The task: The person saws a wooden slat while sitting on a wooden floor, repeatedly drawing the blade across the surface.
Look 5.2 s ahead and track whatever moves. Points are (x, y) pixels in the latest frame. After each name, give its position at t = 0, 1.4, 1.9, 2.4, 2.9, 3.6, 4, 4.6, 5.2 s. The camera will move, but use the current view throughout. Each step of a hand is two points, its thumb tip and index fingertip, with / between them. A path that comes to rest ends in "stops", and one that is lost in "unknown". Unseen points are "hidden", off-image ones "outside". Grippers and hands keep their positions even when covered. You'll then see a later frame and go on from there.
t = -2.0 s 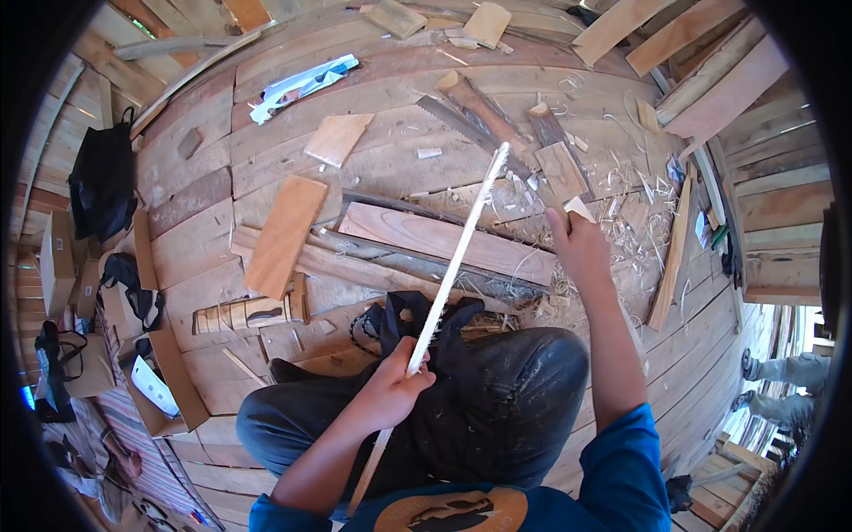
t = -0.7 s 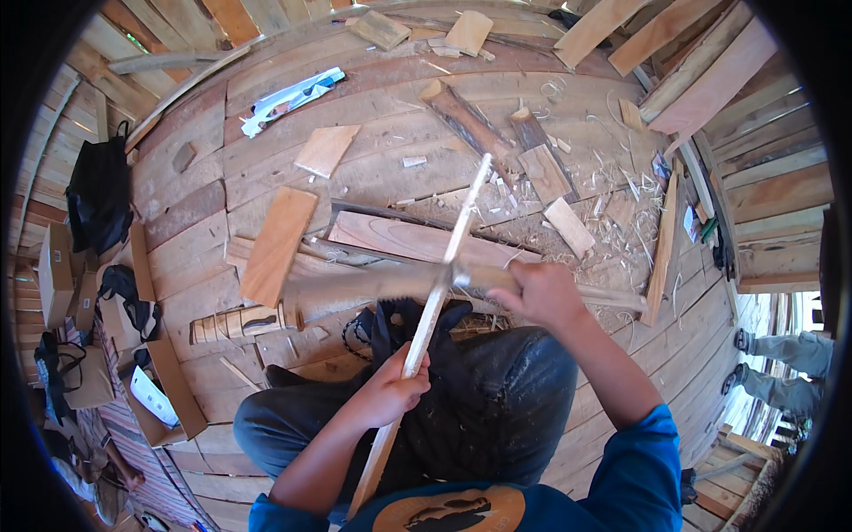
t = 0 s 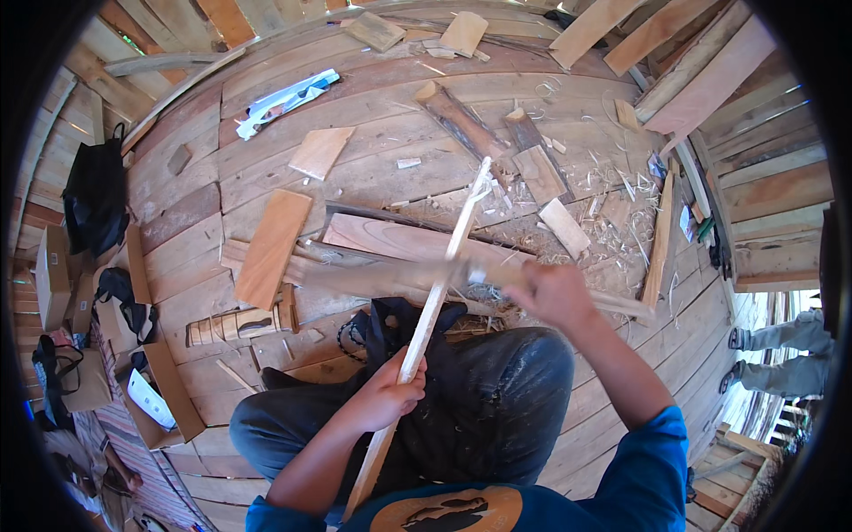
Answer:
long pale wooden slat: (425, 323) (420, 307) (435, 317) (448, 353) (462, 347) (478, 366) (485, 369) (497, 375) (500, 351)
hand saw with wooden handle: (474, 274) (544, 268) (546, 266) (541, 264) (541, 264) (529, 269) (548, 268) (572, 266) (525, 382)
left hand: (423, 395)/(424, 370) (412, 347)/(430, 354) (438, 359)/(435, 345) (442, 375)/(445, 358) (451, 380)/(457, 353) (461, 396)/(473, 365) (459, 416)/(471, 380) (449, 453)/(463, 435) (451, 430)/(453, 411)
right hand: (503, 291)/(530, 274) (549, 303)/(552, 318) (532, 318)/(531, 331) (526, 319)/(528, 328) (522, 320)/(530, 328) (500, 332)/(511, 328) (515, 336)/(540, 336) (540, 334)/(559, 333) (544, 412)/(560, 412)

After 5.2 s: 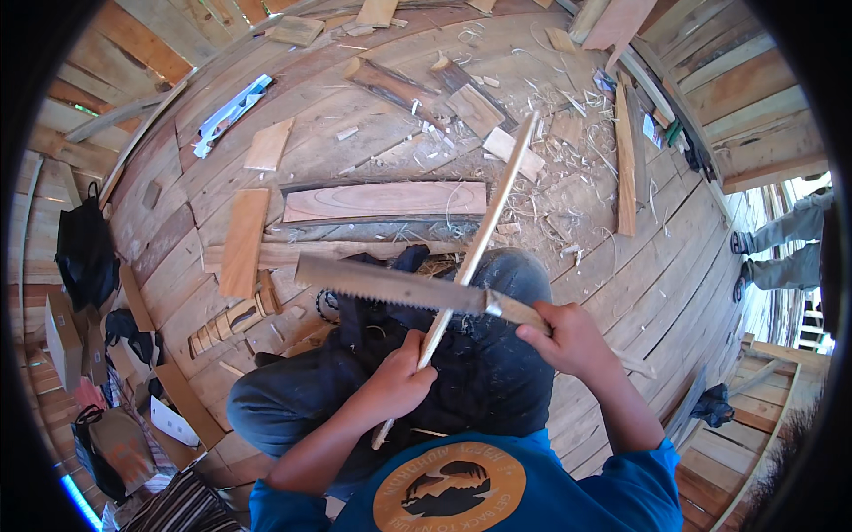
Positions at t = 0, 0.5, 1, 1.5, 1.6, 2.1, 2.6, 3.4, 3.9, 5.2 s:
long pale wooden slat: (462, 279) (487, 299) (491, 296) (513, 284) (514, 281) (515, 283) (511, 280) (509, 275) (507, 273) (517, 273)
hand saw with wooden handle: (491, 303) (505, 321) (553, 269) (556, 288) (559, 286) (538, 293) (526, 295) (542, 268) (517, 298) (556, 279)
left hand: (431, 371)/(430, 351) (451, 386)/(443, 367) (462, 381)/(457, 364) (476, 375)/(469, 353) (479, 374)/(471, 352) (483, 375)/(476, 355) (482, 377)/(478, 358) (484, 371)/(477, 350) (482, 373)/(478, 352) (492, 372)/(476, 348)
right hand: (517, 330)/(541, 331) (538, 336)/(563, 336) (574, 288)/(598, 299) (576, 307)/(602, 307) (579, 302)/(605, 306) (557, 318)/(584, 314) (554, 308)/(575, 305) (562, 293)/(588, 290) (547, 310)/(566, 297) (578, 292)/(606, 286)

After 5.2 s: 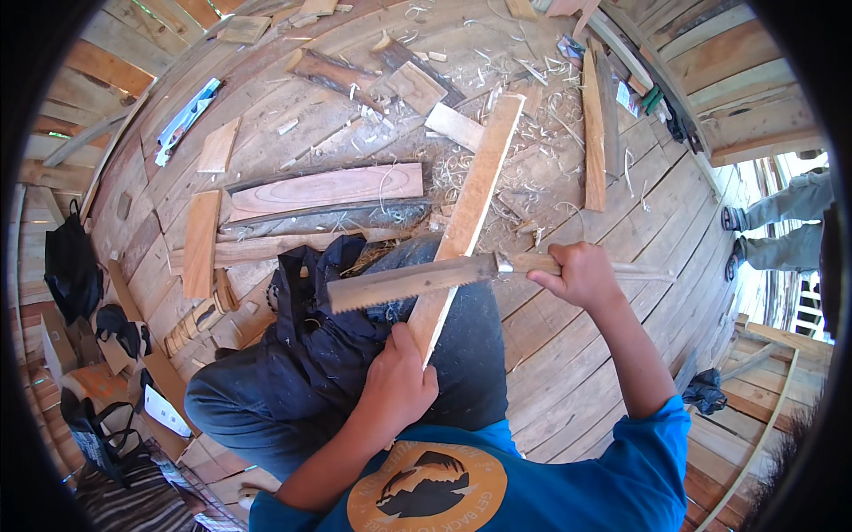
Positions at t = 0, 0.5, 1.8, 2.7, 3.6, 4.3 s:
long pale wooden slat: (451, 259) (452, 263) (449, 255) (453, 255) (477, 292) (470, 289)
hand saw with wooden handle: (502, 263) (493, 272) (478, 254) (578, 206) (573, 232) (539, 244)
left hand: (426, 367)/(407, 341) (429, 370)/(409, 346) (426, 365)/(406, 341) (423, 368)/(413, 337) (449, 381)/(450, 358) (449, 370)/(451, 352)
right hand: (526, 277)/(563, 269) (517, 289)/(554, 285) (502, 277)/(541, 277) (588, 238)/(587, 247) (579, 260)/(595, 268) (554, 265)/(582, 264)

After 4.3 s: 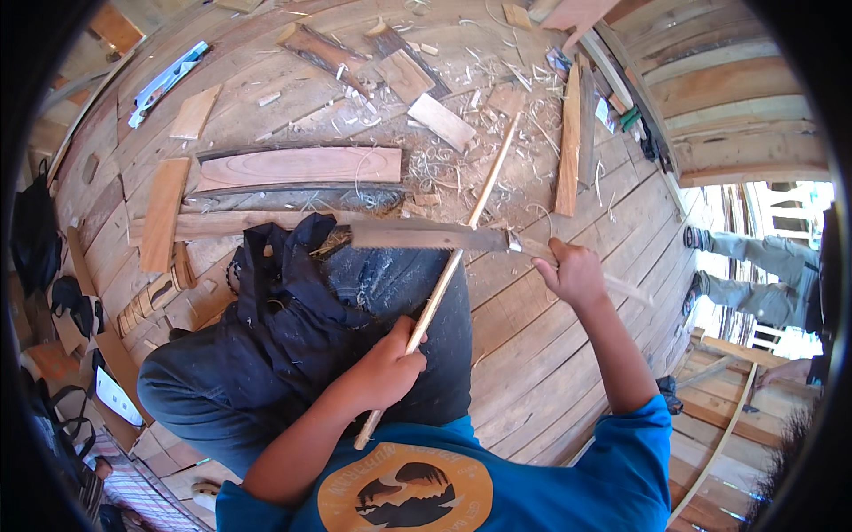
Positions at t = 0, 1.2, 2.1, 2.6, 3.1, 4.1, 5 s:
long pale wooden slat: (443, 279) (440, 269) (421, 281) (424, 280) (429, 278) (440, 280) (444, 268)
hand saw with wooden handle: (513, 241) (515, 214) (499, 225) (498, 227) (472, 248) (499, 236) (484, 244)
left hand: (418, 360)/(420, 342) (396, 367)/(409, 351) (384, 363)/(373, 363) (390, 363)/(378, 361) (391, 358)/(383, 354) (399, 362)/(383, 352) (396, 365)/(378, 348)
right hand: (527, 262)/(553, 264) (524, 248)/(534, 257) (540, 256)/(548, 251) (535, 258)/(546, 250) (499, 277)/(508, 253) (520, 256)/(545, 254) (518, 251)/(544, 251)

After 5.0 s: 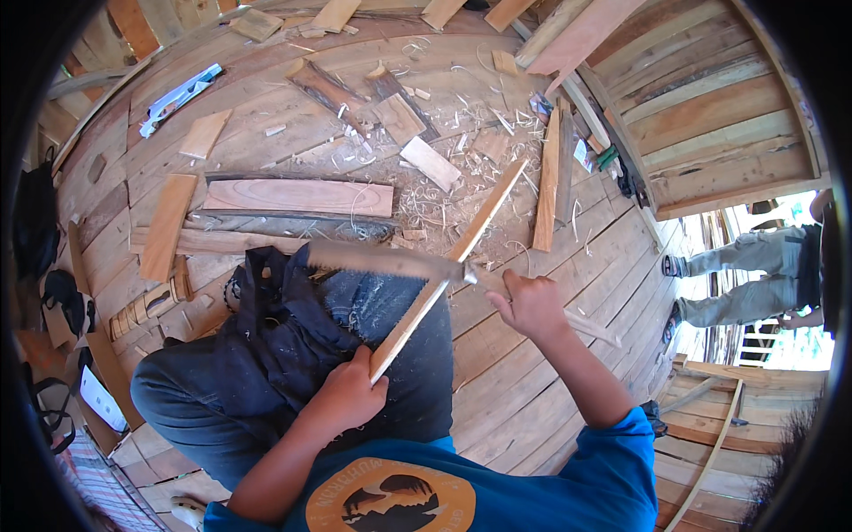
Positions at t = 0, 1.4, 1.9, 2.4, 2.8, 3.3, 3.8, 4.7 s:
long pale wooden slat: (431, 293) (423, 270) (425, 271) (431, 271) (433, 276) (430, 274) (431, 278) (421, 268)
hand saw with wooden handle: (469, 273) (504, 221) (447, 262) (430, 279) (439, 269) (441, 267) (473, 270) (446, 265)
left hand: (386, 380)/(369, 365) (395, 368)/(376, 360) (396, 376)/(374, 348) (402, 363)/(371, 338) (403, 369)/(372, 345) (376, 370)/(367, 344) (388, 371)/(375, 345) (384, 370)/(377, 346)
right hand: (499, 279)/(523, 279) (509, 243)/(511, 257) (457, 279)/(457, 298) (443, 293)/(446, 315) (450, 287)/(458, 308) (452, 291)/(456, 311) (476, 287)/(493, 301) (458, 289)/(484, 291)

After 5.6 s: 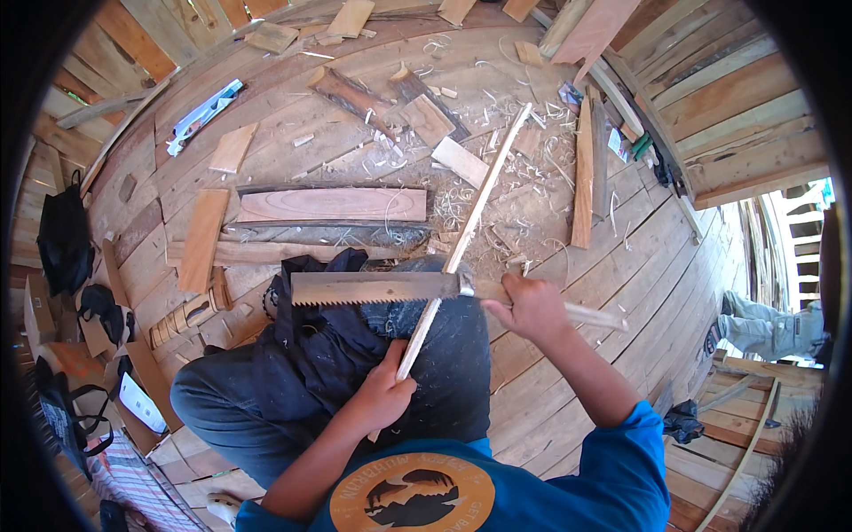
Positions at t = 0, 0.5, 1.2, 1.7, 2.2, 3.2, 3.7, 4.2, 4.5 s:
hand saw with wooden handle: (466, 285) (501, 234) (468, 266) (509, 223) (523, 203) (474, 239) (482, 230) (536, 183) (462, 256)
left hand: (409, 380)/(415, 357) (406, 381)/(415, 356) (405, 385)/(414, 357) (407, 382)/(417, 351) (405, 383)/(415, 354) (403, 387)/(412, 359) (399, 395)/(409, 366) (397, 400)/(410, 368) (390, 404)/(404, 370)
right hand: (492, 284)/(521, 283) (507, 255)/(533, 252) (497, 263)/(526, 260) (513, 248)/(539, 243) (529, 225)/(555, 230) (499, 247)/(528, 243) (515, 229)/(538, 224) (540, 209)/(559, 208) (501, 243)/(527, 231)

